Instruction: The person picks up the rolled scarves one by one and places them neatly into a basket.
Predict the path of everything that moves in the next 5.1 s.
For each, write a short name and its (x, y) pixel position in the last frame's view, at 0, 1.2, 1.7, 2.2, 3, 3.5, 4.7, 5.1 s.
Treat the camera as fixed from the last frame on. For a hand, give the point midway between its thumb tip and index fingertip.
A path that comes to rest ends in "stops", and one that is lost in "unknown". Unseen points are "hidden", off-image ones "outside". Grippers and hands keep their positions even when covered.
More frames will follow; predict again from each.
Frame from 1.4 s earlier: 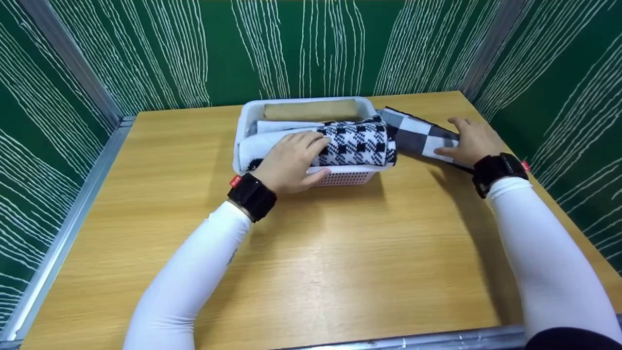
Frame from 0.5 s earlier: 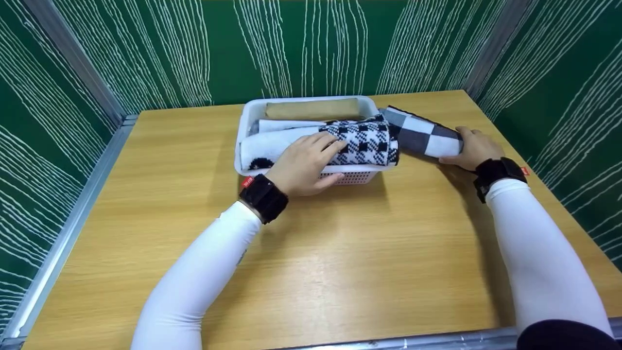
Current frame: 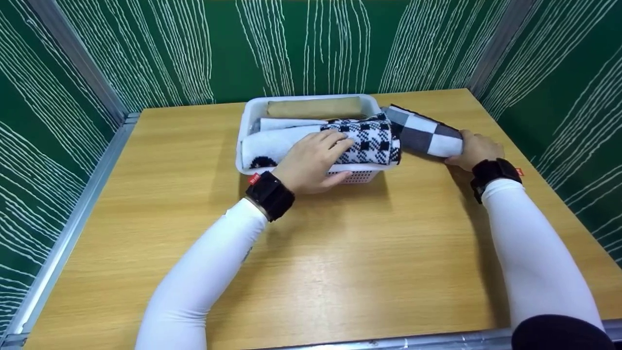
black, grey and white checkered scarf: (428, 134) (430, 137) (433, 141) (435, 145) (438, 153) (438, 158) (441, 167) (442, 170)
left hand: (366, 156) (402, 165) (415, 172) (427, 181) (444, 198) (446, 198) (437, 185) (435, 180)
right hand: (466, 146) (472, 151) (479, 152) (483, 155) (487, 161) (492, 163) stops

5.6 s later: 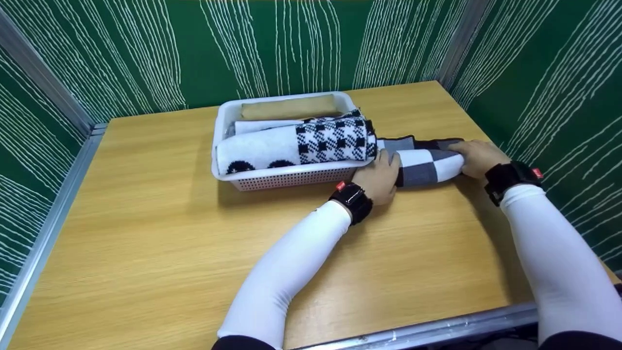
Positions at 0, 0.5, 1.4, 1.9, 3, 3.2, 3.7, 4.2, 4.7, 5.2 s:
black, grey and white checkered scarf: (420, 163) (419, 165) (419, 171) (418, 176) (419, 178) (418, 178) (417, 180) (418, 179) (421, 174) (419, 169)
left hand: (407, 169) (403, 168) (400, 177) (403, 186) (402, 187) (402, 188) (401, 190) (402, 187) (402, 184) (400, 180)
right hand: (469, 156) (464, 159) (461, 162) (460, 165) (460, 167) (461, 168) (460, 168) (462, 163) (463, 157) (460, 151)

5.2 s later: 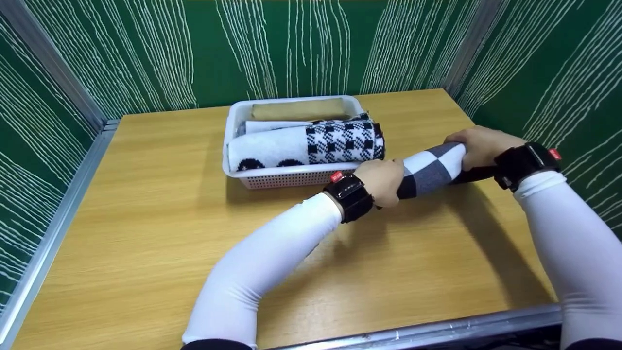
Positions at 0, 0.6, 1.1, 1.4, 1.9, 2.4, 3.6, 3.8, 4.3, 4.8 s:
black, grey and white checkered scarf: (425, 173) (419, 165) (408, 161) (401, 159) (393, 155) (382, 150) (357, 136) (353, 134) (342, 128) (333, 125)
left hand: (406, 183) (402, 175) (386, 168) (378, 163) (363, 155) (346, 144) (315, 118) (310, 112) (292, 98) (283, 85)
right hand: (465, 157) (461, 148) (454, 138) (449, 136) (440, 131) (432, 125) (415, 110) (413, 106) (404, 96) (393, 87)

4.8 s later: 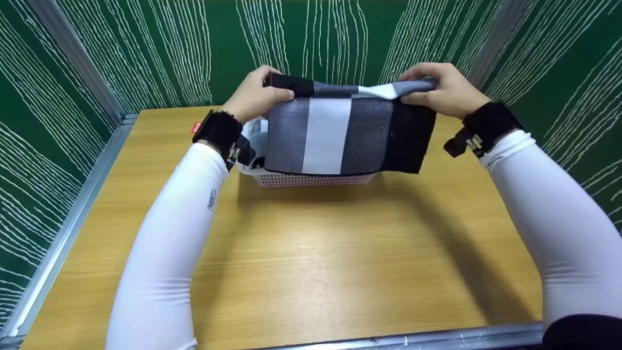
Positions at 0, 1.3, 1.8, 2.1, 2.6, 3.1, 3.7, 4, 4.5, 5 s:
black, grey and white checkered scarf: (349, 126) (333, 127) (328, 122) (322, 118) (321, 124) stops
left hand: (300, 85) (290, 102) (285, 98) (278, 94) (277, 105) (275, 111) (277, 114) (279, 116) (278, 117) (263, 107)
right hand: (412, 90) (390, 95) (390, 96) (386, 86) (379, 91) (381, 96) (376, 104) (375, 107) (376, 107) (386, 98)

